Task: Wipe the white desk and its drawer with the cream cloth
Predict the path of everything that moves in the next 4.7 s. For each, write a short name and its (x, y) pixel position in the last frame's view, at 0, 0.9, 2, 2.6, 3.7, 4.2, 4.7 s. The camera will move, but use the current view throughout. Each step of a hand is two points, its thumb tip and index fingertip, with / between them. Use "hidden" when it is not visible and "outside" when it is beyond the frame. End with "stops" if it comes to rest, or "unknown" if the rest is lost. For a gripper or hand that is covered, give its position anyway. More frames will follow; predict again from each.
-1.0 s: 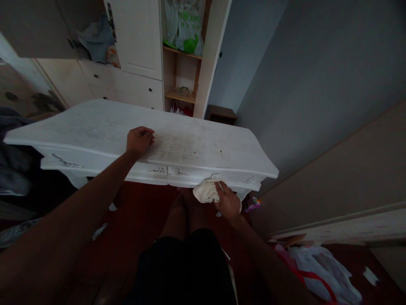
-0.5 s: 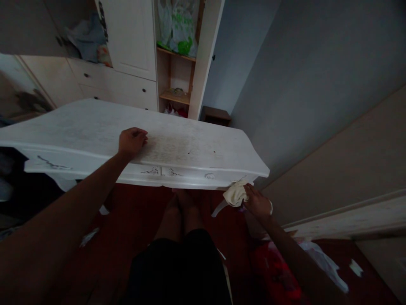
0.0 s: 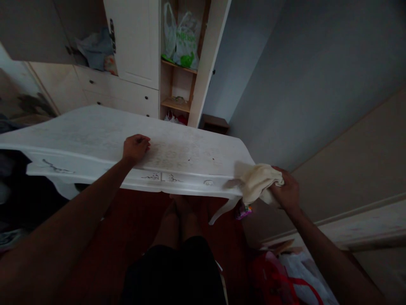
cream cloth: (259, 182) (198, 148) (213, 156) stops
white desk drawer: (207, 181) (207, 181) (207, 181) (207, 181) (209, 188) (211, 205) (208, 217)
right hand: (267, 179)/(269, 169) (203, 154)/(205, 140) (258, 159)/(254, 160) (223, 188)/(219, 191) (209, 194)/(206, 198) (214, 230)/(205, 237) (211, 254)/(203, 262)

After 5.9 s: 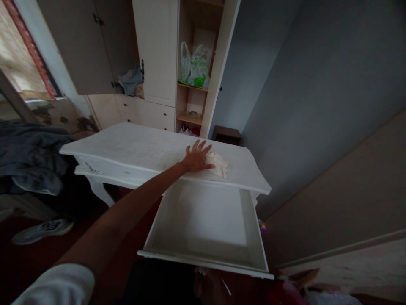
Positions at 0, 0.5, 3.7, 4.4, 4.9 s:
cream cloth: (214, 164) (217, 168) (204, 196) (238, 210) (241, 224)
white desk drawer: (208, 227) (209, 227) (215, 227) (211, 230) (203, 220)
left hand: (214, 165)/(210, 146) (216, 171)/(212, 159) (217, 203)/(214, 189) (233, 211)/(243, 202) (239, 235)/(245, 223)

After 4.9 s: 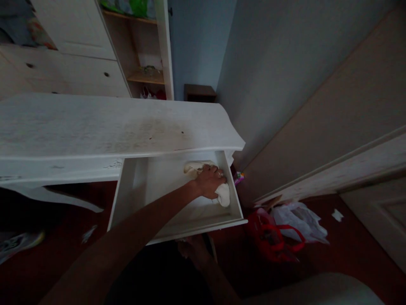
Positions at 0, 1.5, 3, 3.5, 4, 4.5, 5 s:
cream cloth: (217, 186) (157, 213) (141, 205) (149, 245) (230, 220) (227, 195) (212, 178)
white desk drawer: (176, 195) (189, 195) (191, 198) (186, 193) (177, 195) stops
left hand: (217, 196)/(222, 183) (143, 215)/(163, 202) (134, 207)/(143, 186) (137, 251)/(153, 220) (225, 228)/(223, 209) (240, 182)/(226, 181) (214, 155)/(208, 159)

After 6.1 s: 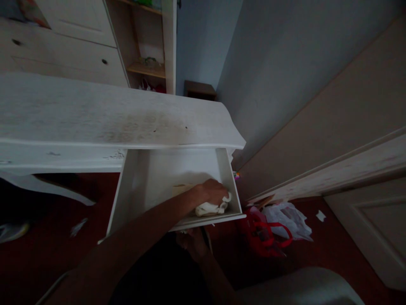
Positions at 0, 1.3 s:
cream cloth: (209, 205) (211, 174)
left hand: (221, 202)/(222, 204) (217, 156)/(219, 157)

